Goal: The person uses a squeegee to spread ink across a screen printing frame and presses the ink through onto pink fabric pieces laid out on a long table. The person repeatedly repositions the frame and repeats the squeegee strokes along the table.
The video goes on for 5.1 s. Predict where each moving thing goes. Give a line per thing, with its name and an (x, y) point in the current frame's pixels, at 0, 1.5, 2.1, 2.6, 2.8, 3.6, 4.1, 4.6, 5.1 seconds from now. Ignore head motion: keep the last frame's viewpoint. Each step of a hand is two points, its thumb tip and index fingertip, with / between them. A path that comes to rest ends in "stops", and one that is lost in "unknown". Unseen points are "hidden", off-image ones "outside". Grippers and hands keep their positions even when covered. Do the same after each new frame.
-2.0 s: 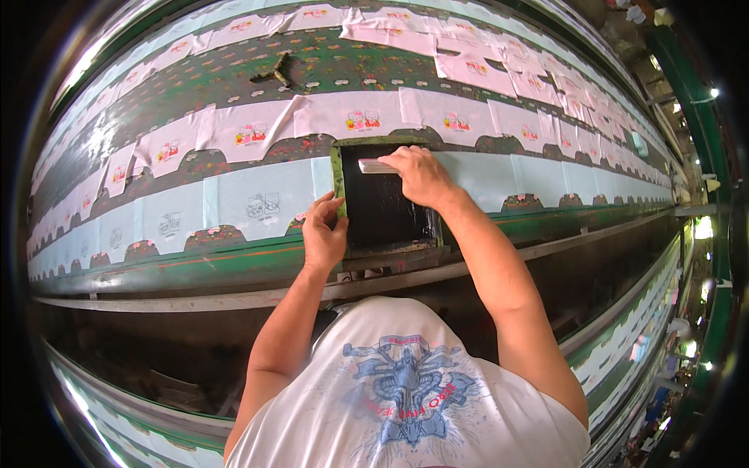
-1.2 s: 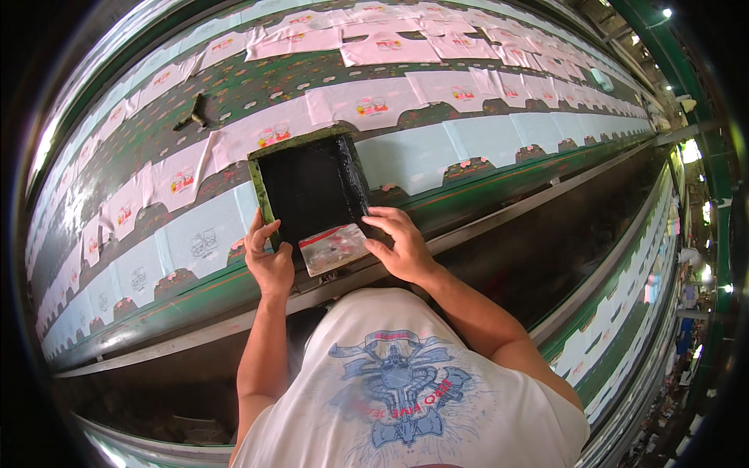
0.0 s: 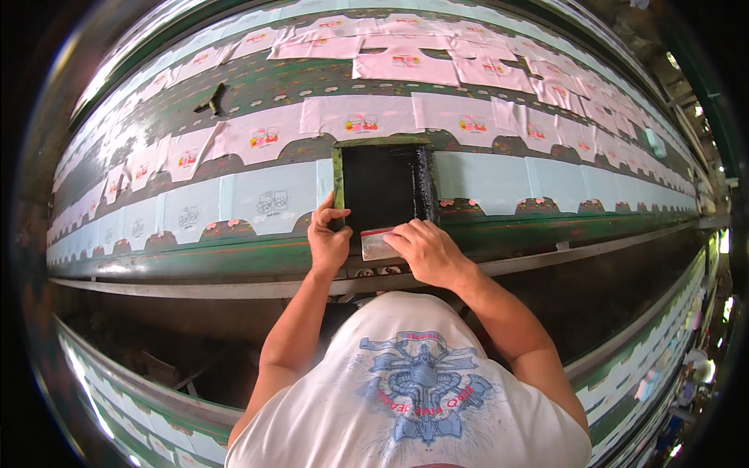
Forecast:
green-edged screen printing frame: (385, 195) (384, 194) (481, 188) (482, 193) (482, 192) (489, 193) (484, 193) (483, 191) (534, 185)
squeegee with red stripe: (389, 242) (389, 245) (487, 236) (501, 234) (500, 232) (493, 168) (494, 213) (500, 233) (537, 230)
left hand: (344, 231)/(346, 213) (343, 230)/(346, 206) (440, 221)/(446, 209) (447, 223)/(450, 214) (448, 222)/(450, 213) (455, 223)/(456, 217) (452, 225)/(455, 222) (449, 222)/(453, 217) (498, 215)/(505, 210)
right hand: (404, 249)/(391, 237) (405, 256)/(408, 231) (515, 247)/(518, 230) (503, 250)/(500, 232) (504, 238)/(497, 228) (501, 173)/(489, 165) (502, 220)/(489, 207) (504, 251)/(508, 228) (559, 240)/(560, 225)

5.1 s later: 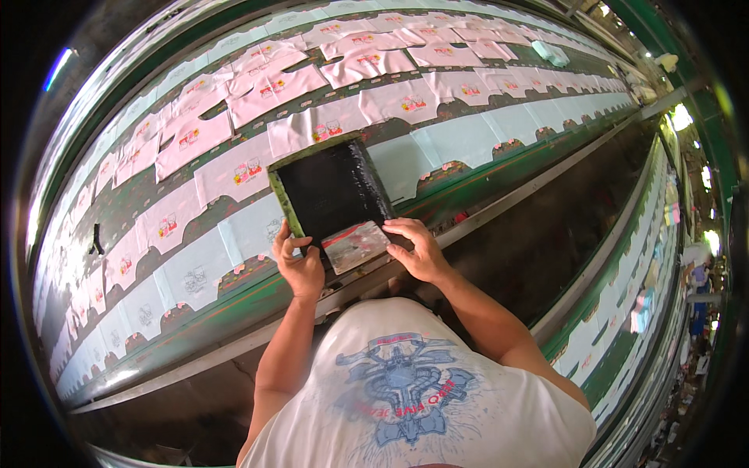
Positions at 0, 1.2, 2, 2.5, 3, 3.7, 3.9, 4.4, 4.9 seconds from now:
green-edged screen printing frame: (331, 199) (386, 183) (382, 182) (385, 177) (450, 152) (457, 152) (455, 150) (452, 154) (464, 153)
squeegee with red stripe: (356, 247) (386, 178) (402, 219) (404, 221) (468, 191) (491, 177) (489, 175) (485, 178) (463, 126)
left hand: (309, 249)/(308, 244) (357, 219)/(349, 201) (353, 218)/(347, 201) (357, 226)/(353, 206) (425, 194)/(427, 180) (441, 186)/(440, 177) (441, 185)/(440, 177) (439, 188)/(436, 181) (445, 180)/(438, 170)
right hand: (388, 247)/(385, 227) (397, 177)/(386, 175) (414, 220)/(396, 216) (436, 214)/(434, 196) (498, 189)/(494, 176) (500, 191)/(494, 177) (497, 180)/(487, 173) (495, 175)/(486, 173) (472, 127)/(461, 122)

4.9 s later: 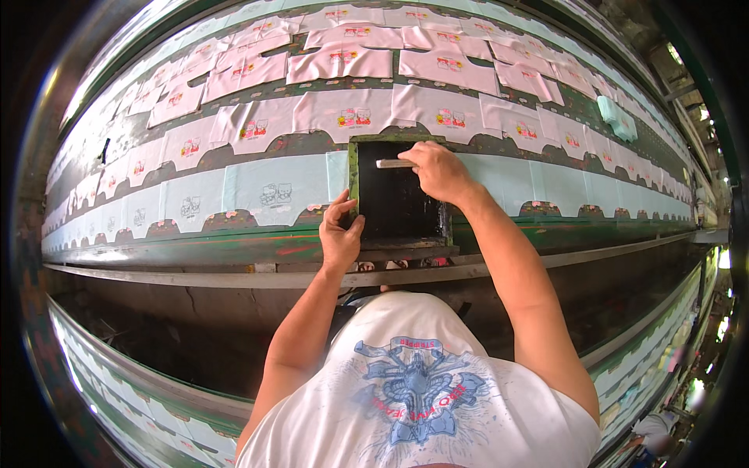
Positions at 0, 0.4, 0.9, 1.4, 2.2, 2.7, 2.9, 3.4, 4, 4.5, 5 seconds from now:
green-edged screen printing frame: (400, 195) (399, 199) (395, 194) (420, 185) (488, 194) (493, 195) (491, 197) (491, 194) (521, 189) (565, 198) (551, 192)
squeegee with red stripe: (401, 163) (398, 167) (394, 238) (421, 240) (504, 236) (499, 185) (497, 157) (500, 234) (521, 238) (566, 234) (563, 231)
left hand: (360, 219)/(355, 204) (359, 219)/(360, 216) (360, 218)/(356, 211) (375, 223)/(380, 205) (454, 221)/(458, 210) (456, 212)/(456, 201) (453, 212)/(455, 200) (456, 212)/(458, 197) (483, 221)/(491, 205) (532, 219)/(537, 208) (528, 219)/(532, 209)
right hand: (415, 167)/(402, 157) (414, 172)/(398, 163) (406, 247)/(393, 233) (456, 246)/(460, 228) (509, 254)/(511, 236) (512, 187)/(502, 183) (510, 164)/(494, 154) (506, 242)/(497, 229) (552, 243)/(552, 229) (590, 243)/(591, 232) (570, 238)/(564, 229)

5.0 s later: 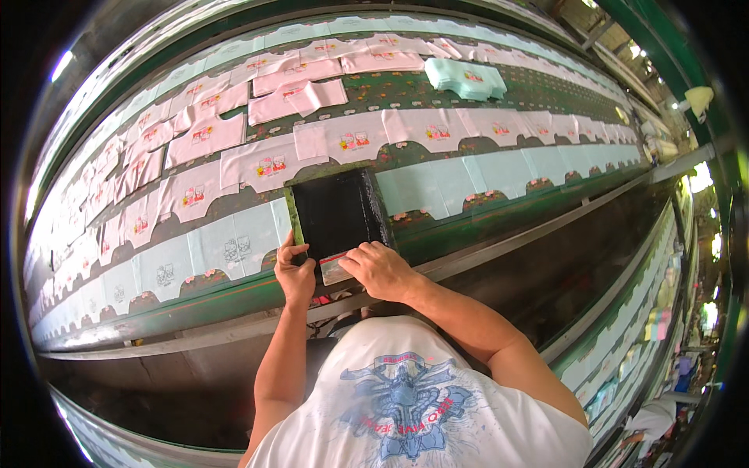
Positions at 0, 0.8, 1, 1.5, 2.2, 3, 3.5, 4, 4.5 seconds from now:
green-edged screen printing frame: (339, 218) (344, 230) (342, 226) (343, 216) (441, 198) (432, 200) (437, 203) (434, 201) (435, 194)
squeegee with red stripe: (346, 266) (345, 233) (353, 269) (357, 268) (444, 239) (442, 228) (425, 168) (438, 233) (447, 228)
left hand: (310, 261)/(308, 249) (316, 269)/(315, 265) (315, 266)/(315, 264) (313, 261)/(312, 253) (403, 232)/(405, 227) (406, 233)/(406, 229) (409, 235)/(410, 232) (408, 233)/(409, 231) (410, 224)/(410, 214)
right hand: (361, 271)/(347, 263) (355, 229)/(336, 222) (362, 271)/(344, 261) (394, 259)/(387, 247) (498, 237)/(495, 232) (460, 225)/(446, 220) (441, 168)/(426, 163) (455, 232)/(440, 226) (486, 285)/(484, 268)

